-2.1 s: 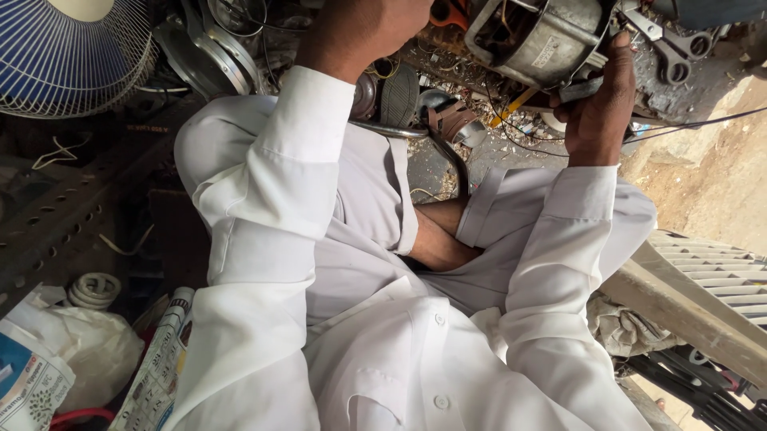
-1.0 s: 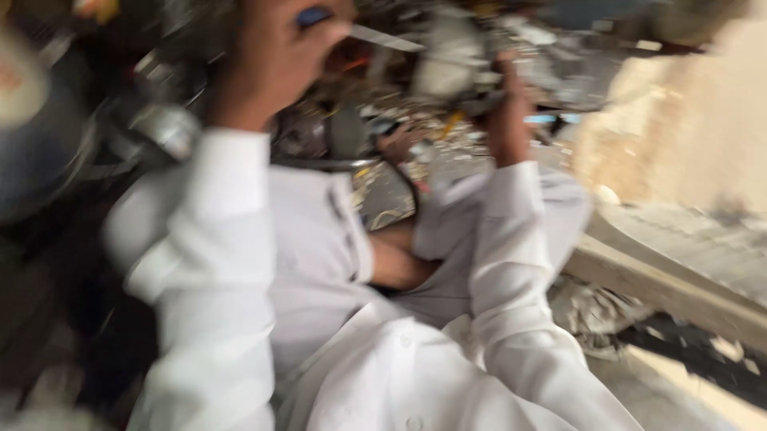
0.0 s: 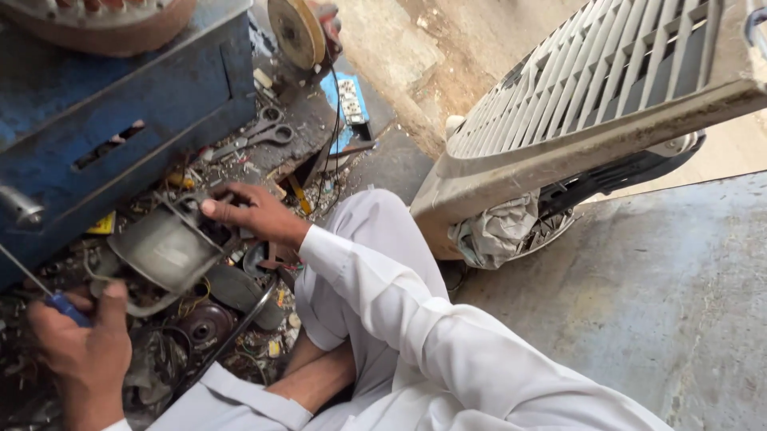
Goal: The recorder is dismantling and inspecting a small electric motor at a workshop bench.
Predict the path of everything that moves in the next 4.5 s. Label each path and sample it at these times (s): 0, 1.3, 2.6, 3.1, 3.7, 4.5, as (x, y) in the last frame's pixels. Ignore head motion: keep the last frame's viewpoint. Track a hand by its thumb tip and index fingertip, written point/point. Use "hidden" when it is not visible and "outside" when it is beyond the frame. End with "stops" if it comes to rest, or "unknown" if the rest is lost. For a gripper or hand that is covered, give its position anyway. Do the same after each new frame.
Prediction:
small grey metal electric motor: (165, 249) (166, 234) (166, 233) (166, 231) (167, 237) (166, 227)
blue-handled screwdriver: (46, 291) (110, 330) (103, 329) (73, 340) (94, 258) (92, 249)
left hand: (123, 295)/(89, 312) (105, 337)/(102, 338) (111, 340)/(102, 327) (90, 337)/(88, 328) (118, 266)/(101, 259) (117, 265)/(95, 261)
right hand: (207, 207)/(209, 198) (187, 209)/(199, 216) (198, 201)/(208, 192) (198, 199)/(208, 192) (198, 202)/(206, 189) (183, 186)/(201, 202)

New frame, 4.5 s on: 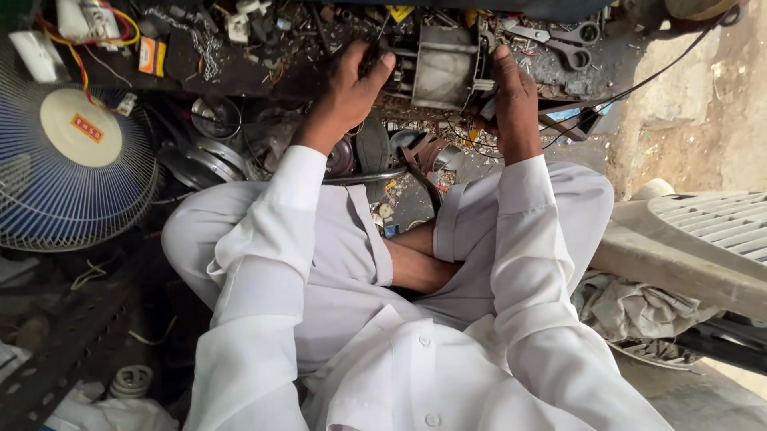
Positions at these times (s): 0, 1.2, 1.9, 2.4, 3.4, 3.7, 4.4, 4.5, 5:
small grey metal electric motor: (443, 67) hidden (429, 58) (423, 66) (435, 55) stops
blue-handled screwdriver: (380, 34) (306, 126) (399, 88) (384, 63) (358, 45) (379, 54) (387, 62) stops
dark grey round disc: (489, 108) (491, 108) (478, 89) (506, 71) (548, 63) (499, 55) (524, 64) (528, 66) (512, 75)
left hand: (387, 63)/(366, 44) (337, 128)/(313, 119) (397, 104)/(374, 52) (389, 90)/(368, 32) (391, 65)/(357, 24) (393, 79)/(362, 20) (393, 77)/(364, 19) stops
right hand: (505, 47)/(483, 72) (522, 75)/(492, 91) (501, 63)/(480, 68) (503, 71)/(515, 54) (548, 65)/(550, 57) (507, 60)/(507, 45) (518, 66)/(520, 58) (529, 65)/(527, 63) (484, 61)/(502, 40)

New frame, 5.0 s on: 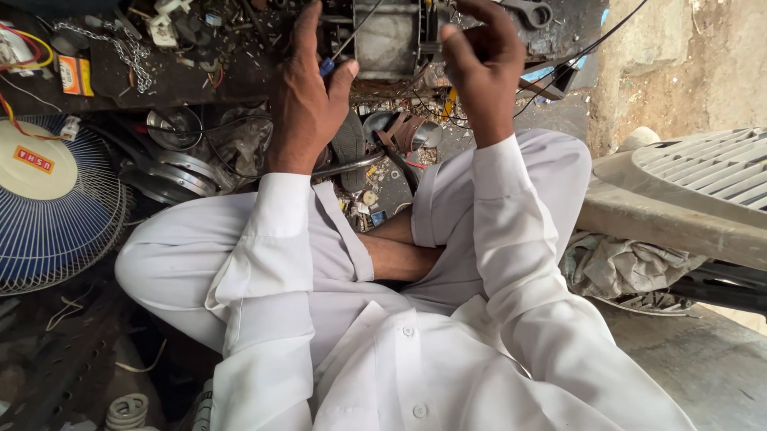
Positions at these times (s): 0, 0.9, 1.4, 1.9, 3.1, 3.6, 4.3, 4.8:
small grey metal electric motor: (387, 36) (384, 15) (382, 17) (393, 28) (380, 23) (384, 20) (378, 20) (376, 14)
blue-handled screwdriver: (344, 47) (334, 34) (330, 47) (343, 52) (343, 45) (344, 45) (338, 47) (338, 40)
left hand: (353, 64)/(310, 1) (343, 56)/outside (347, 62)/outside (358, 66)/outside (351, 59)/outside (351, 60)/outside (348, 57)/outside (346, 57)/outside
right hand: (446, 32)/(463, 5) (422, 57)/outside (410, 67)/outside (414, 76)/(445, 10) (415, 88)/(442, 4) (406, 86)/outside (410, 81)/outside (411, 84)/(436, 1)

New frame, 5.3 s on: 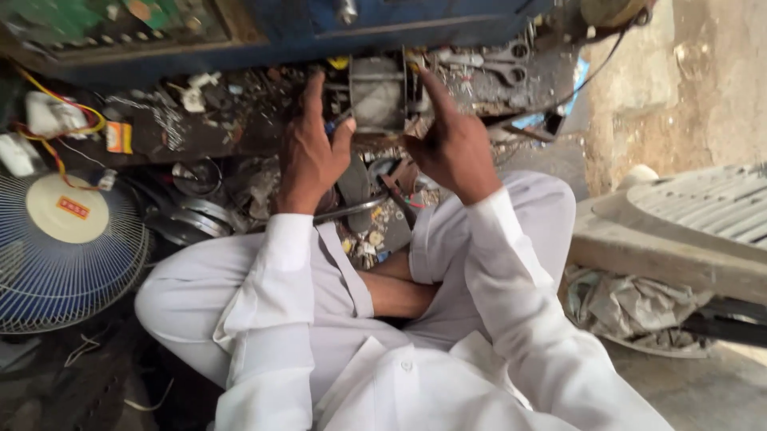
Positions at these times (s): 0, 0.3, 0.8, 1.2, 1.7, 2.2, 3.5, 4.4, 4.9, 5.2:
left hand: (346, 120)/(311, 68) (348, 121)/(311, 67) (358, 120)/(313, 64) (352, 118)/(306, 64) (354, 118)/(306, 62) (355, 116)/(307, 60) (359, 116)/(313, 60) stops
right hand: (402, 144)/(420, 71) (405, 138)/(421, 69) (403, 142)/(424, 68) (402, 143)/(421, 74) (463, 78)/(472, 56) (451, 83)/(456, 66) (569, 60)/(570, 42) (564, 51)/(564, 47) (556, 54)/(558, 46) (527, 49)/(541, 39)

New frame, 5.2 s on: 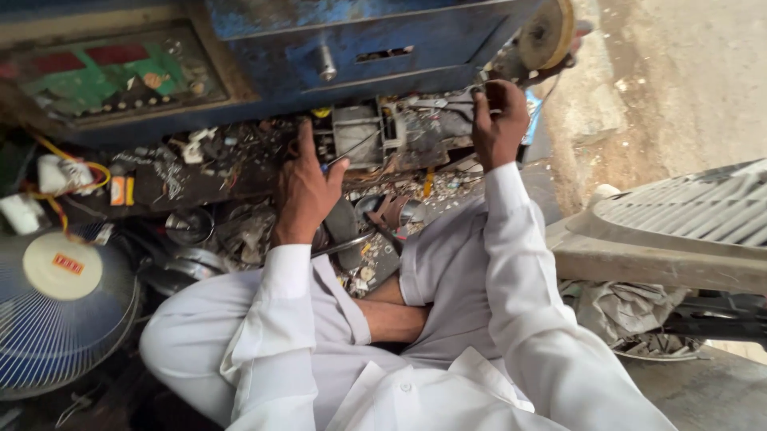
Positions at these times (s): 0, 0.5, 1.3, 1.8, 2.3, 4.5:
blue-handled screwdriver: (339, 157) (278, 133) (273, 141) (273, 141) hidden hidden
left hand: (344, 162)/(303, 119) (285, 164)/(267, 148) (241, 141)/(225, 119) outside unknown
right hand: (480, 95)/(490, 86) (382, 153)/(405, 121) (377, 153)/(397, 122) (369, 154)/(391, 116) (373, 152)/(394, 114) unknown

